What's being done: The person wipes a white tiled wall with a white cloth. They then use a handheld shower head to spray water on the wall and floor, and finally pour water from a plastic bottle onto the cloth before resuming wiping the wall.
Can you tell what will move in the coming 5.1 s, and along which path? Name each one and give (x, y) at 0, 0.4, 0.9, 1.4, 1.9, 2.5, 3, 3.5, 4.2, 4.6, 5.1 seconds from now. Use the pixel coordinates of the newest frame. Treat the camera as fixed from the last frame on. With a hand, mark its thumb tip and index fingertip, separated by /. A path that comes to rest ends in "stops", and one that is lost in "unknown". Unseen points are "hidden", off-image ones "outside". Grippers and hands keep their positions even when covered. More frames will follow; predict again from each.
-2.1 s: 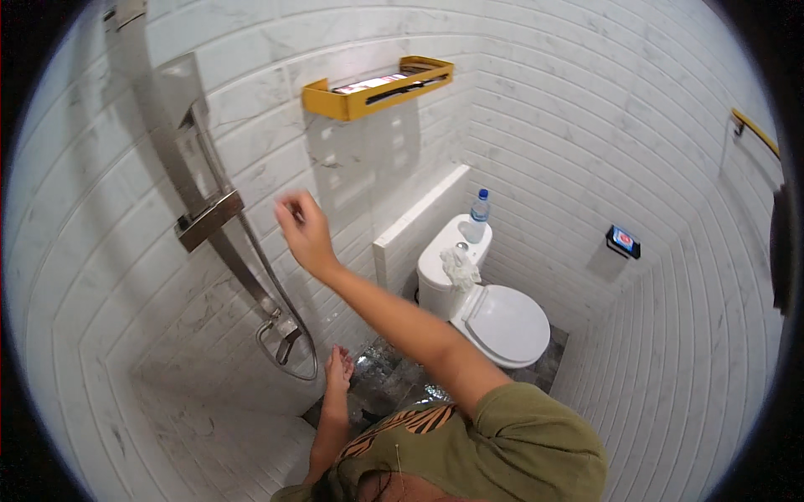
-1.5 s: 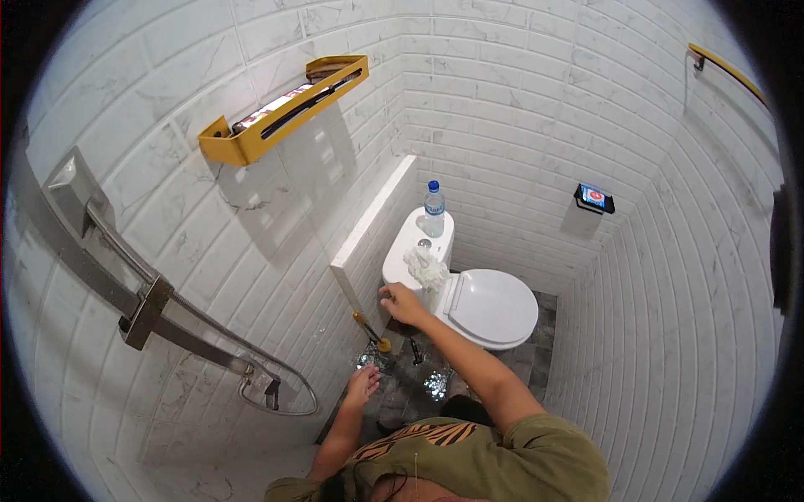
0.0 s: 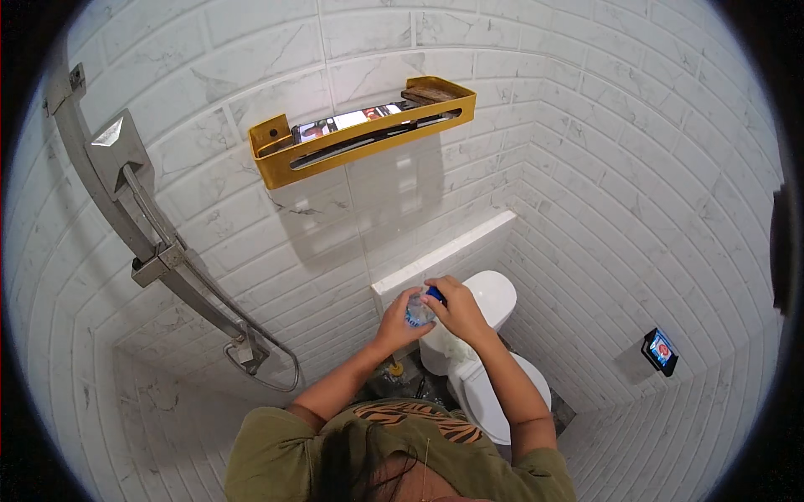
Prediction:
clear plastic bottle: (417, 310) (403, 327) (371, 323) (361, 321) (360, 319) (362, 319) (364, 319) (365, 316) (362, 319) (373, 330) (380, 348)
blue bottle cap: (435, 295) (434, 305) (422, 321) (419, 330) (422, 332) (422, 333) (425, 334) (425, 334) (423, 337) (437, 327) (463, 300)
left hand: (433, 325)/(418, 289) (414, 344)/(411, 309) (385, 339)/(386, 302) (381, 339)/(394, 306) (381, 341)/(401, 308) (382, 338)/(404, 310) (383, 335)/(407, 311) (385, 328)/(407, 310) (383, 329)/(405, 313) (386, 346)/(398, 310) (392, 360)/(395, 323)
right hand: (428, 299)/(429, 284) (432, 315)/(429, 298) (418, 332)/(423, 314) (412, 340)/(414, 318) (413, 344)/(416, 322) (414, 344)/(418, 325) (416, 345)/(420, 326) (415, 346)/(420, 326) (415, 347)/(419, 327) (432, 338)/(439, 320) (463, 309)/(462, 297)

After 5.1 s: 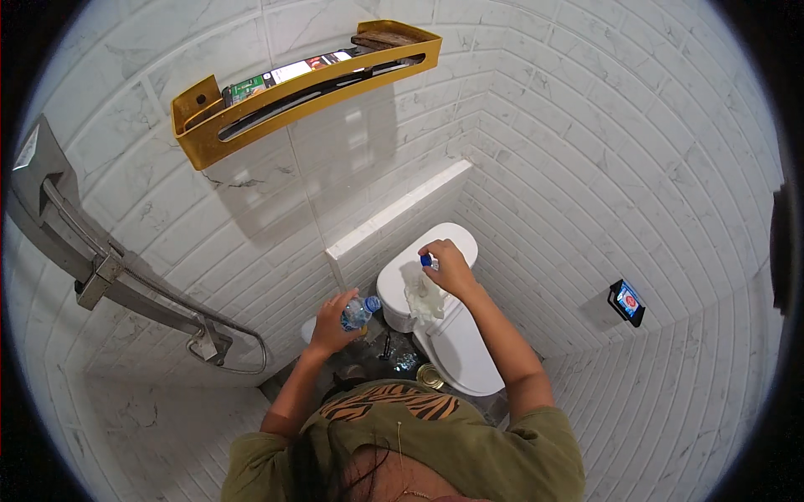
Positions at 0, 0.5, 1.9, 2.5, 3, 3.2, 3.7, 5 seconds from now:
clear plastic bottle: (344, 320) (354, 316) (370, 281) (412, 265) (405, 271) (405, 271) (405, 271) hidden
blue bottle cap: (426, 260) (409, 267) (374, 266) (421, 249) (406, 250) (406, 250) (406, 250) hidden
white cloth: (425, 296) (425, 296) (421, 292) (421, 373) (426, 371) (437, 394) (514, 453) outside
left hand: (358, 330)/(356, 291) (366, 329)/(363, 289) (379, 293)/(371, 261) (419, 278)/(413, 244) (393, 268)/(370, 231) (371, 309)/(374, 285) (497, 434)/(515, 414) unknown
right hand: (426, 269)/(423, 256) (410, 282)/(405, 264) (414, 312)/(414, 305) (425, 362)/(433, 369) (429, 363)/(440, 366) (443, 389)/(452, 391) (498, 460)/(508, 466) unknown

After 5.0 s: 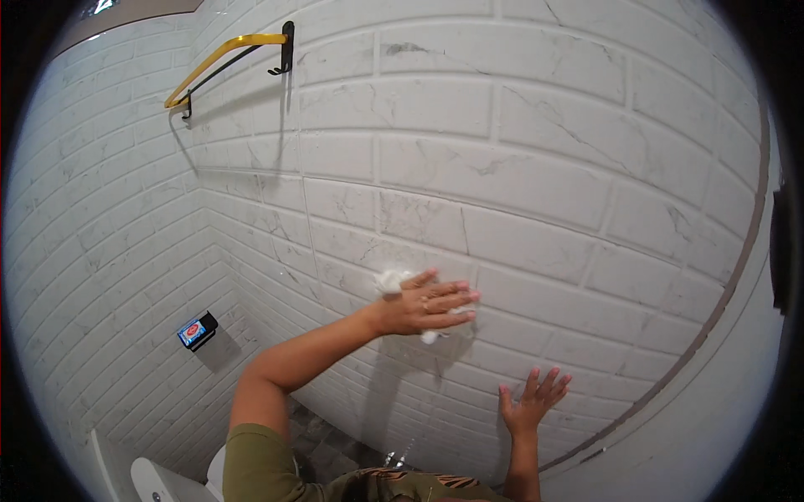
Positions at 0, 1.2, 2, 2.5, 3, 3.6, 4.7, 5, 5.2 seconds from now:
white cloth: (410, 299) (443, 125) (467, 275) (339, 92) (377, 256) (513, 211) (371, 134) (366, 185) (362, 298)
left hand: (450, 314)/(469, 298) (496, 155)/(496, 90) (494, 312)/(531, 305) (363, 100)/(345, 70) (392, 274)/(400, 249) (569, 267)/(605, 231) (401, 155)/(392, 115) (389, 197)/(366, 161) (385, 307)/(366, 283)

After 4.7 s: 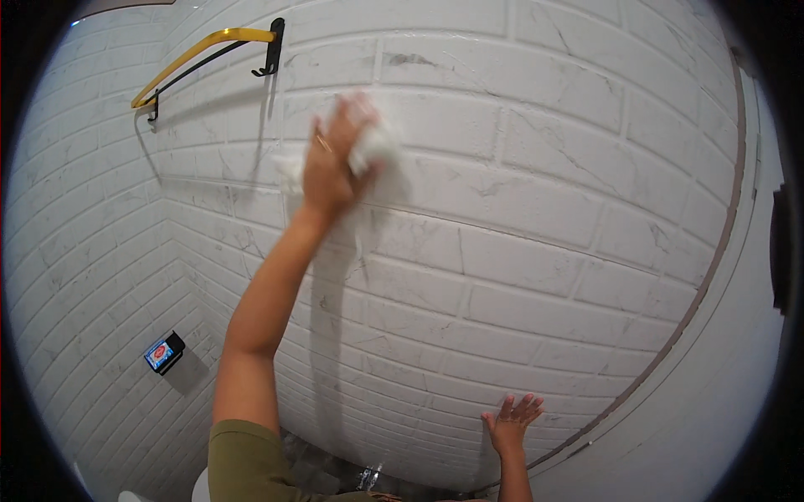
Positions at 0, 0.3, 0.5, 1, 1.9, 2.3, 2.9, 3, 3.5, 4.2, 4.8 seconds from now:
white cloth: (359, 151) (351, 204) (341, 319) (361, 143) (468, 179) (421, 354) (398, 342) (396, 359) (324, 229) (450, 402) (687, 214)
left hand: (390, 173)/(383, 131) (374, 217)/(351, 179) (364, 326)/(346, 304) (393, 159)/(360, 116) (486, 197)/(489, 146) (423, 352)/(447, 359) (413, 344)/(428, 340) (409, 353)/(428, 358) (342, 239)/(316, 209) (448, 402)/(446, 382) (384, 370)/(384, 347)

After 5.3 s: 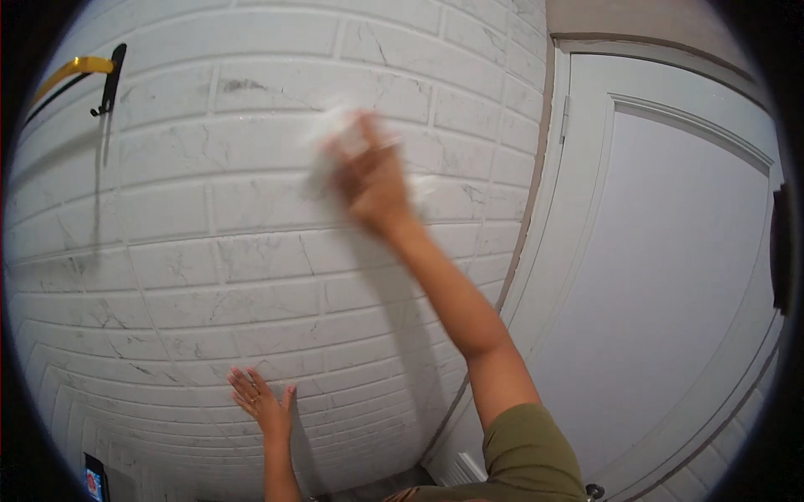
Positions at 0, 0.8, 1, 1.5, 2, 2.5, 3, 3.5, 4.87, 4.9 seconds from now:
white cloth: (356, 153) (480, 210) (509, 215) (372, 361) (369, 346) (463, 240) (490, 299) (353, 333) (406, 128) (374, 155)
left hand: (290, 388)/(248, 368) (298, 405)/(248, 377) stops
right hand: (343, 176)/(339, 139) (463, 232)/(488, 213) (496, 224)/(532, 217) (370, 372)/(368, 364) (362, 364)/(373, 347) (436, 252)/(478, 237) (478, 301)/(499, 297) (344, 352)/(343, 340) (413, 154)/(437, 123) (378, 181)/(391, 147)

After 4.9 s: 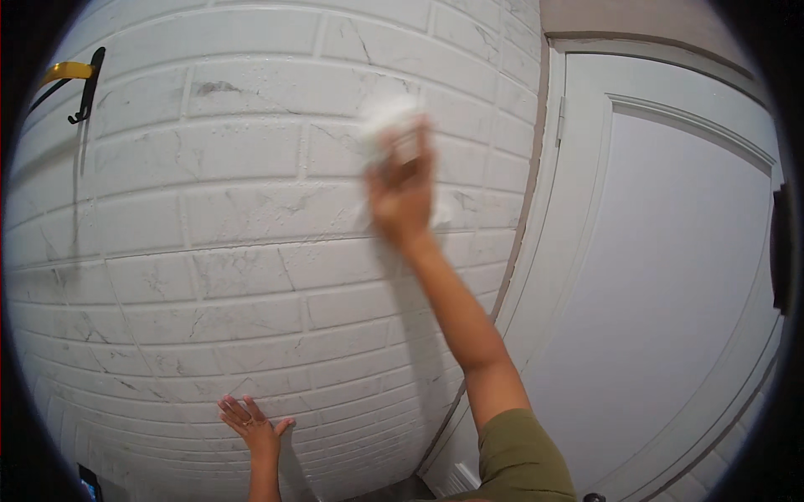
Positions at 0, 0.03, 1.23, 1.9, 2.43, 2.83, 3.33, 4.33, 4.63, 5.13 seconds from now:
white cloth: (394, 132) (360, 161) (478, 237) (383, 310) (474, 351) (374, 339) (438, 300) (323, 448) (319, 454) (387, 269)
left hand: (292, 423)/(244, 399) (291, 423)/(244, 399) (296, 424)/(250, 403) (292, 424)/(248, 405) (293, 422)/(244, 403) (288, 426)/(242, 408) (286, 480)/(277, 477) (296, 454)/(295, 440) (309, 455)/(316, 443) (299, 452)/(313, 430)
right hand: (403, 160)/(428, 127) (366, 190)/(379, 153) (456, 260)/(488, 241) (371, 336)/(386, 317) (463, 348)/(489, 350) (357, 359)/(374, 345) (415, 317)/(448, 303) (338, 457)/(334, 437) (333, 475)/(319, 452) (364, 285)/(386, 265)

